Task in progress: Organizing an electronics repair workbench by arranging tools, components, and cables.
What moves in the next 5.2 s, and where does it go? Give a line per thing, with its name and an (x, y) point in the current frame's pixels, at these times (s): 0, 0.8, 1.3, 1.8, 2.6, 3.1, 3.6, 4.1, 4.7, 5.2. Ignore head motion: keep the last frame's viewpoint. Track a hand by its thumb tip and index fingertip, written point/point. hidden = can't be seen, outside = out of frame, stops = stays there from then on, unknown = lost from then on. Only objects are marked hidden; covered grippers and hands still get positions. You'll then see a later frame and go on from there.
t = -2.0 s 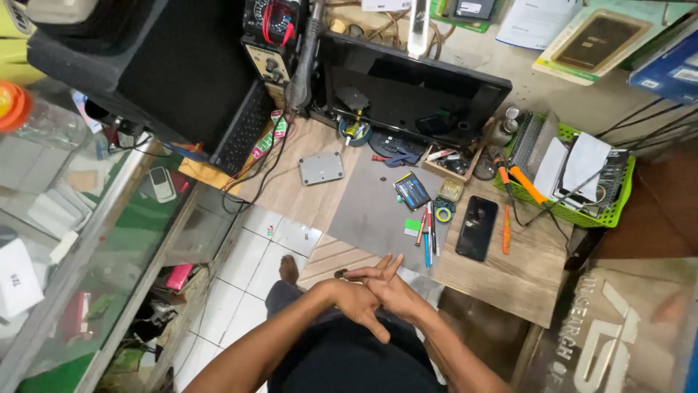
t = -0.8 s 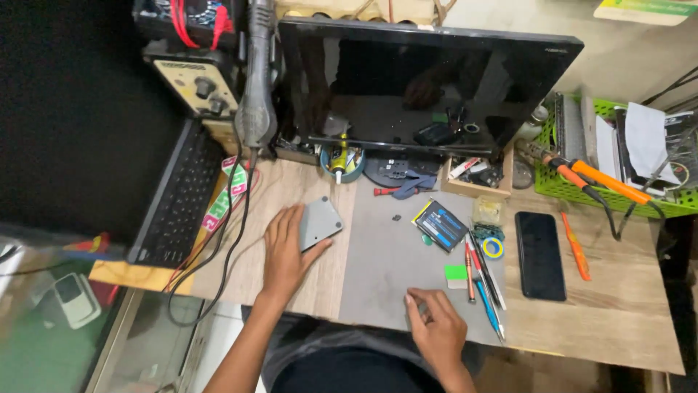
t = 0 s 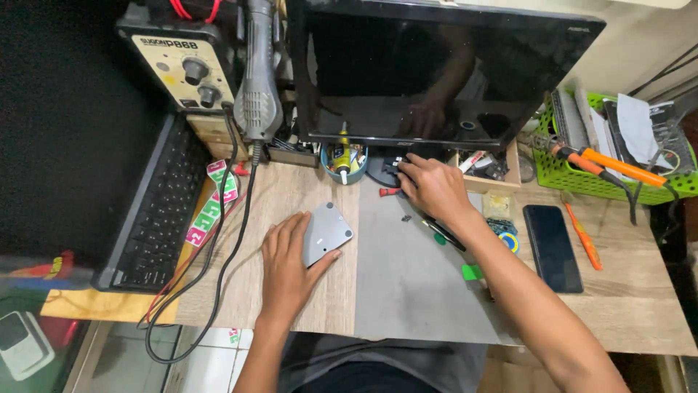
silver metal plate: (322, 234) (332, 232) (336, 237) (330, 236) (311, 241) (317, 239) (332, 236) (341, 237) (413, 255) (407, 239)
small black phone part: (395, 165) (420, 166) (467, 200) (431, 194) (317, 172) hidden hidden hidden hidden hidden
left hand: (339, 253)/(306, 214) (339, 252)/(310, 212) (350, 260)/(316, 216) (345, 260)/(315, 217) (332, 260)/(306, 220) (335, 255)/(308, 219) (340, 263)/(312, 217) (344, 269)/(318, 216) (409, 289)/(388, 230) (416, 280)/(382, 210)
right hand: (401, 177)/(399, 169) (427, 174)/(425, 164) (485, 207)/(481, 196) (449, 199)/(450, 190) (335, 167)/(331, 159) (301, 155)/(303, 155) (375, 209)/(377, 205) (595, 295)/(588, 298) (459, 266)/(457, 254) (424, 238)/(422, 219)

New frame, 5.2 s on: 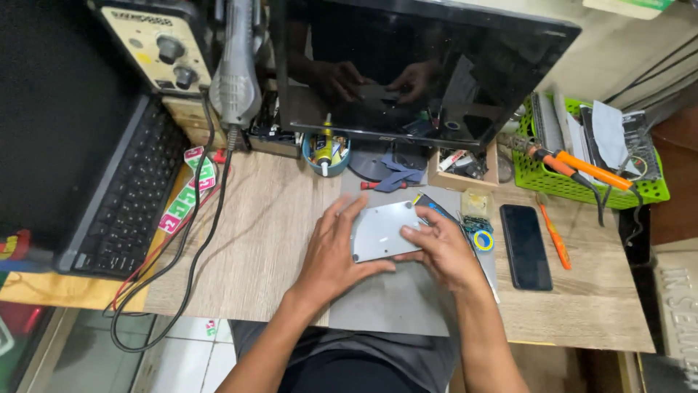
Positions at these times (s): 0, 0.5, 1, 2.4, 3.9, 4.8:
silver metal plate: (386, 230) (390, 162) (380, 156) stops
short red screwdriver: (372, 186) (372, 186) (372, 186) (529, 179) (483, 173) (483, 173)
left hand: (394, 272)/(363, 200) (346, 258)/(328, 226) (348, 260)/(341, 241) (362, 259)/(358, 246) (459, 213)/(462, 191) (471, 204)/(485, 190)
right hand: (404, 231)/(403, 212) (413, 162)/(423, 159) (397, 156)/(405, 154) (539, 187)/(547, 176) (491, 305)/(495, 297) (466, 289)/(478, 284)

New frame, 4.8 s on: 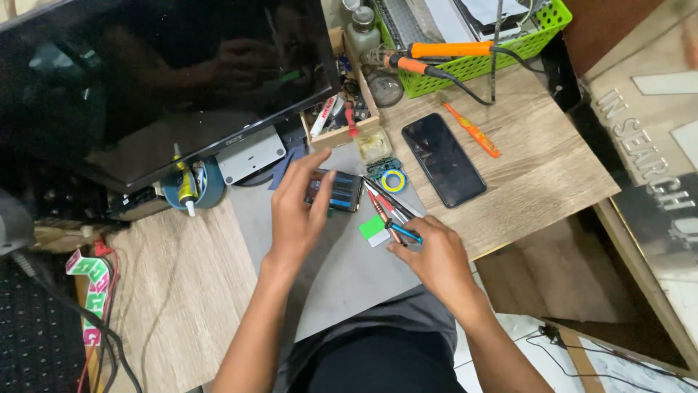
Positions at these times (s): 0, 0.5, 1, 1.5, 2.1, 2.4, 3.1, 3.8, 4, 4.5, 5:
blue screwdriver: (406, 233) (395, 233) (377, 218) (363, 116) stops
copper precision screwdriver: (384, 216) (376, 245) (287, 277) (294, 280) (296, 282) (292, 283) (243, 241) (255, 227) (245, 233) stops
red and white precision tool: (383, 201) (383, 201) (383, 201) (383, 201) (383, 201) (383, 214) (249, 237) (244, 227) (230, 235) stops
black pen: (393, 201) (393, 201) (393, 201) (393, 201) (393, 201) (393, 201) (386, 213) (412, 208) (398, 243) (386, 273) (292, 279)
silver metal scalpel: hidden hidden hidden (405, 219) (405, 219) (405, 219) (405, 219) (405, 219) (405, 219) (401, 214) (343, 216)
left hand: (329, 174)/(330, 153) (372, 276)/(368, 229) (271, 270)/(284, 249) (285, 276)/(291, 258) (290, 276)/(300, 256) (290, 272)/(302, 260) (245, 258)/(249, 244) (250, 242)/(239, 215) (286, 245)/(279, 223) (372, 258)/(369, 244) (340, 270)/(325, 242)
right hand: (393, 246)/(404, 233) (370, 257)/(368, 247) (378, 228)/(370, 208) (362, 123)/(355, 114) (388, 234)/(396, 223) (400, 241)/(398, 227) (392, 228)/(398, 214) (438, 229)/(436, 210) (426, 256)/(420, 241) (419, 237)/(419, 231) (398, 249)/(395, 251)

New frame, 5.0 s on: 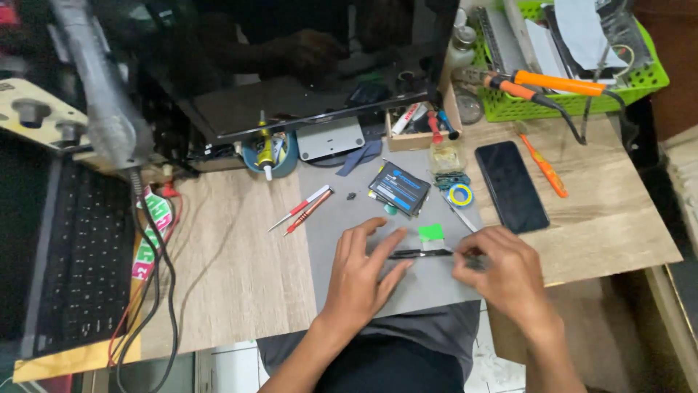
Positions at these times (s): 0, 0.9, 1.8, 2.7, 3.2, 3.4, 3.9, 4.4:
black pen: (420, 253) (420, 253) (420, 253) (420, 253) (420, 253) (420, 253) (455, 223) (473, 158)
silver metal scalpel: (412, 213) (311, 191) (301, 192) stops
thin metal pry tool: (462, 218) (519, 202) (327, 212) (318, 209) stops
green scraper blade: (432, 236) (432, 236) (432, 236) (433, 238) (298, 209) stops
left hand: (409, 260)/(402, 230) (288, 213)/(288, 201) (294, 233)/(280, 205) (300, 221)/(303, 204) (305, 230)/(291, 190) (305, 225)/(301, 199) (300, 223)/(297, 193) (302, 230)/(305, 199)
right hand: (462, 256)/(461, 257) (505, 201)/(502, 192) (346, 209)/(347, 203) (437, 247)/(434, 225) (306, 217)/(303, 215) (348, 241)/(343, 228) (443, 242)/(436, 226) (452, 170)/(451, 157)

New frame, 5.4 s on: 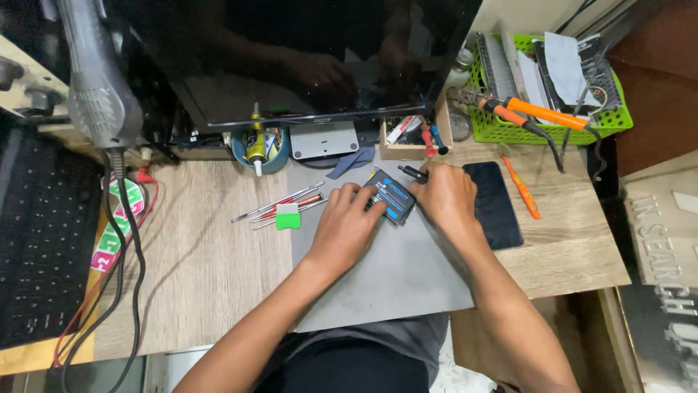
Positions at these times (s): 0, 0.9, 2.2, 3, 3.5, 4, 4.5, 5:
black pen: (416, 174) (462, 217) (429, 222) (386, 209) (339, 204) (367, 230) (332, 233) (280, 235)
black and blue phone battery: (389, 196) (388, 196) (401, 191) (402, 183) stops
left hand: (373, 219)/(382, 209) (393, 237)/(385, 207) (406, 195)/(386, 179) (256, 250)/(258, 246) (261, 252)/(259, 249) (293, 238)/(293, 222) (285, 231)/(287, 203) (271, 224)/(272, 207)
right hand: (416, 187)/(421, 179) (431, 218)/(429, 207) (406, 236)/(420, 198) (369, 215)/(366, 211) (307, 231)/(306, 217) (364, 241)/(355, 223) (337, 247)/(317, 233) (315, 240)/(300, 223)

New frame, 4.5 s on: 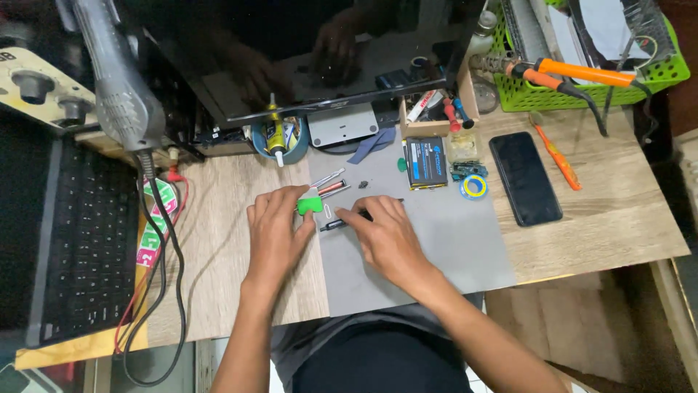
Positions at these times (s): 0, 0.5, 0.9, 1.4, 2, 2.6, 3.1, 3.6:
black pen: (356, 217) (304, 222) (320, 218) stops
yellow and blue wire spool: (474, 186) (474, 186) (472, 186) (397, 167) (346, 159) stops
orange toothbrush: (556, 156) (556, 156) (556, 156) (556, 156) (556, 156) (539, 160) (284, 190) (292, 184)
left hand: (309, 217)/(309, 189) (295, 211)/(294, 194) (294, 244)/(297, 233) (291, 244)/(295, 235) (290, 243)/(293, 233) (286, 241)/(289, 233) (264, 244)/(268, 239) (282, 257)/(271, 235)
right hand: (361, 231)/(340, 218) (339, 225)/(322, 209) (462, 200)/(479, 183) (390, 179)/(401, 170) (374, 171)/(381, 145) (545, 179)/(545, 166) (319, 180)/(302, 170) (313, 188)/(307, 188)

